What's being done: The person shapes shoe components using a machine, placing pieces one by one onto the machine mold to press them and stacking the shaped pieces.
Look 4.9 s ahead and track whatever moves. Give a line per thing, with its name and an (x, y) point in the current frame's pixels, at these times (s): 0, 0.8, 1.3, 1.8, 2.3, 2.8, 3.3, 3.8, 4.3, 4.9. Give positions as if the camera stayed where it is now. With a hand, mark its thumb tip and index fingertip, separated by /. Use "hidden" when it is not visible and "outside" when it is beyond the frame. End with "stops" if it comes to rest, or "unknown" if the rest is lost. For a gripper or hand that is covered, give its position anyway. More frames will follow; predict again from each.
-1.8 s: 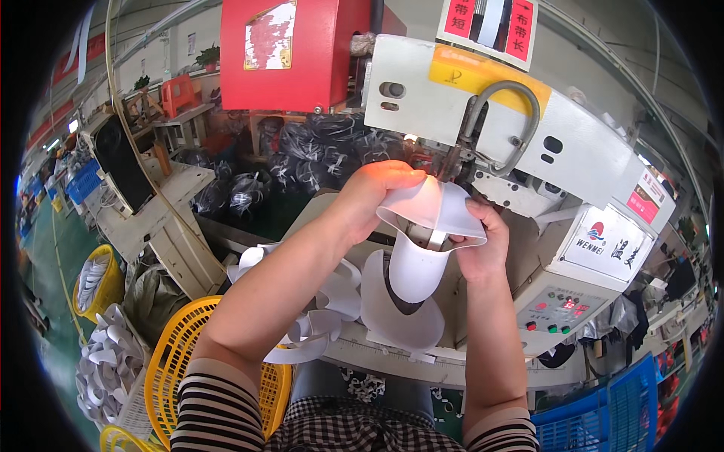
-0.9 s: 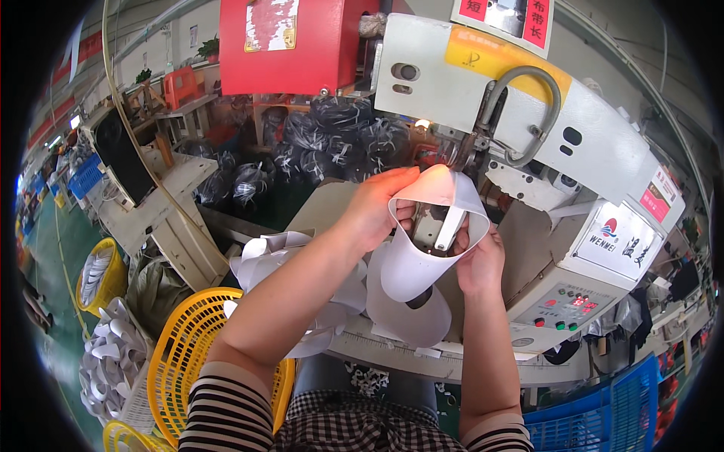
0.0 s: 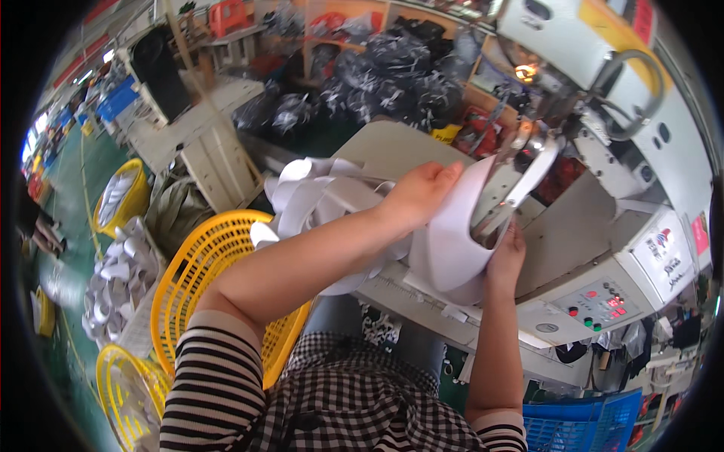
white shoe upper: (458, 237) (448, 260) (448, 260) (448, 260) (448, 260) (448, 260) (448, 260) (448, 260) hidden hidden
white shoe upper: hidden (332, 285) (295, 350) (397, 346) (508, 189) (501, 178) (490, 190) (488, 202) (465, 222) (449, 246)
left hand: (457, 169)/(452, 182) (363, 254)/(356, 243) (365, 236)/(361, 223) (447, 314)/(438, 322) (512, 129)/(506, 128) (502, 110)/(507, 120) (488, 109)/(502, 129) (489, 119)/(499, 135) (463, 134)/(472, 155) (402, 202)/(403, 214)
right hand: (511, 220)/(498, 218) (362, 280)/(372, 269) (379, 393)/(363, 387) (483, 322)/(504, 274) (558, 182)/(552, 171) (550, 162)/(545, 157) (548, 162)/(534, 171) (551, 162)/(537, 170) (516, 181)/(499, 178) (486, 198)/(476, 193)

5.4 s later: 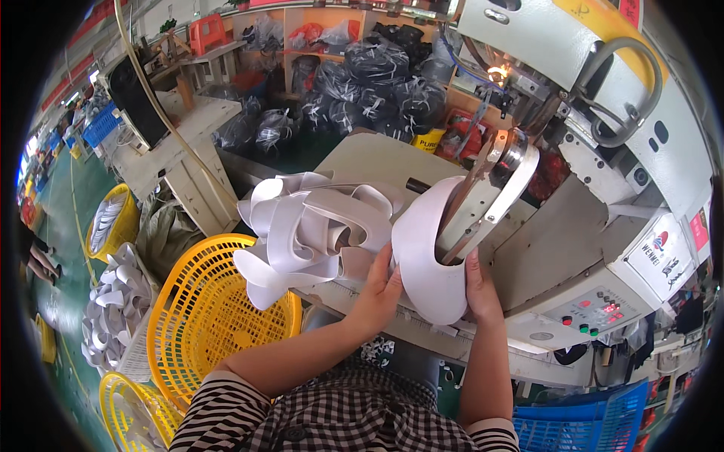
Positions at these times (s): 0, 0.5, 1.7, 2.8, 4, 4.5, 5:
white shoe upper: (428, 258) (424, 273) (422, 289) stops
white shoe upper: hidden hidden (305, 225) (432, 327) (494, 189) (475, 208) (475, 206)
left hand: (402, 265)/(394, 243) (393, 230)/(405, 223) (304, 215)/(300, 192) (422, 312)/(430, 281) (486, 128)/(480, 128) (470, 122)/(484, 142) (468, 123)/(481, 137)
right hand: (474, 250)/(461, 248) (459, 303)/(477, 276) (324, 232)/(324, 220) (465, 306)/(474, 280) (538, 174)/(532, 172) (530, 178)/(517, 182) (536, 174)/(516, 183)

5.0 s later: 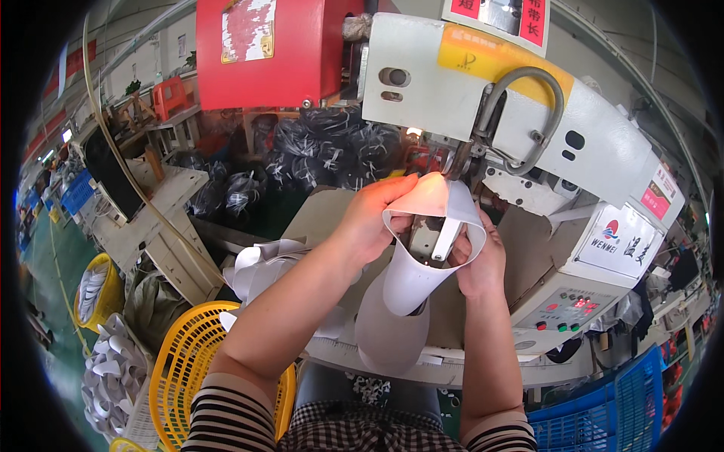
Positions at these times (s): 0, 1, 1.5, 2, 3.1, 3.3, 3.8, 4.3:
white shoe upper: (424, 249) (393, 322) (387, 330) stops
left hand: (408, 173)/(422, 184) (376, 250)/(378, 261) (300, 308)/(294, 294) (277, 319)/(272, 314) (311, 305)/(304, 299) (287, 316)/(287, 312) (286, 268)/(287, 273) (143, 152)/(164, 141)
right hand: (479, 204)/(463, 217) (440, 264)/(432, 266) (415, 343)/(424, 337) (312, 311)/(309, 307) (305, 299)/(306, 280) (338, 239)/(349, 233) (303, 329)/(317, 294) (315, 333)/(321, 316)

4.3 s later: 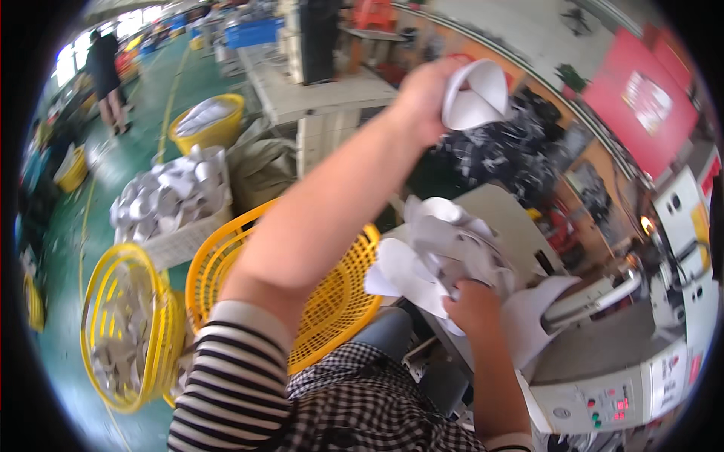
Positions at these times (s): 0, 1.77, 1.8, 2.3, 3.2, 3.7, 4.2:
white shoe upper: (475, 96) (606, 320) (607, 314) (606, 292) (589, 297) (576, 309) (522, 331)
left hand: (466, 57)/(488, 68) (618, 278)/(611, 276) (621, 271)/(614, 268) (616, 248)/(615, 249) (606, 244)/(607, 253) (600, 248)/(603, 260) (554, 268)/(542, 273)
right hand: (448, 299)/(459, 289) (623, 320)/(619, 323) (624, 317)/(622, 320) (632, 294)/(630, 289) (627, 293)/(618, 291) (617, 295)/(604, 296) (574, 315)/(559, 310)

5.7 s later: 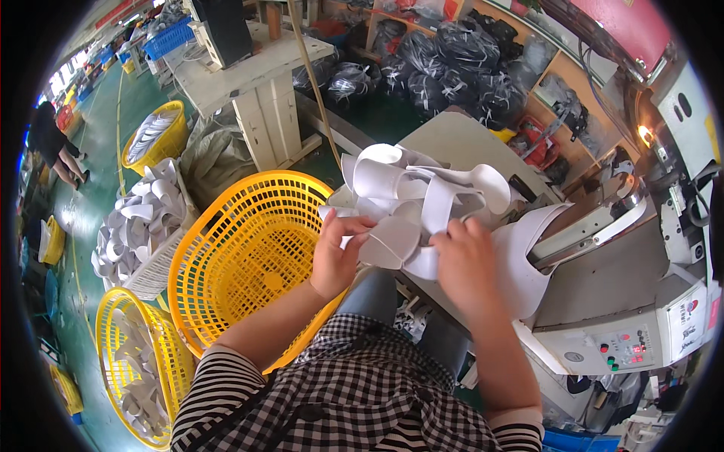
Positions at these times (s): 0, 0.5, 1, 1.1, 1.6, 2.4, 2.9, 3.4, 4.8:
white shoe upper: (390, 242) (374, 217) (366, 212) (363, 212) (399, 306) (651, 268) (631, 214) (607, 226) (534, 272)
left hand: (364, 244)/(363, 232) (345, 210)/(354, 200) (345, 213)/(346, 194) (348, 212)/(348, 192) (368, 236)/(381, 225) (613, 203)/(604, 197) (603, 156)/(600, 156) (590, 151)/(595, 168) (524, 189)/(514, 198)
right hand: (450, 250)/(441, 242) (439, 275)/(441, 267) (410, 255)/(420, 220) (372, 265)/(376, 222) (421, 250)/(387, 221) (623, 257)/(618, 246) (632, 212)/(624, 200) (628, 212)/(609, 204) (564, 237)/(550, 234)

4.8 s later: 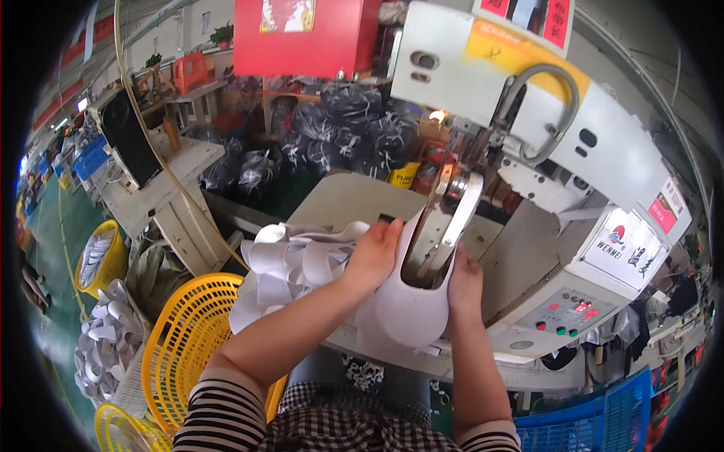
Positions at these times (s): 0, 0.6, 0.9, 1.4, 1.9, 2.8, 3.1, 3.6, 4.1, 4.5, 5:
white shoe upper: (413, 296) (355, 291) stops
white shoe upper: hidden hidden hidden (333, 251) (322, 249) (318, 219) (342, 210) (469, 326) (422, 426) (550, 404) hidden
white shoe upper: hidden hidden hidden hidden hidden hidden hidden (429, 370) (367, 319) (199, 326) (397, 365)
left hand: (395, 222)/(395, 233) (304, 241)/(310, 232) (309, 238)/(314, 224) (316, 232)/(315, 227) (313, 239)/(301, 230) (325, 234)/(330, 236) (316, 250)/(319, 258) (316, 234)/(298, 216) (343, 250)/(363, 255) (163, 215)/(168, 250) (425, 352)/(418, 340)
right hand: (459, 247)/(446, 250) (414, 340)/(424, 334) (315, 287)/(315, 264) (325, 298)/(330, 288) (321, 236)/(326, 229) (321, 200)/(336, 200) (377, 206)/(388, 196) (530, 294)/(537, 262) (435, 431)/(435, 443) (616, 355)/(604, 362) (471, 324)/(444, 289)

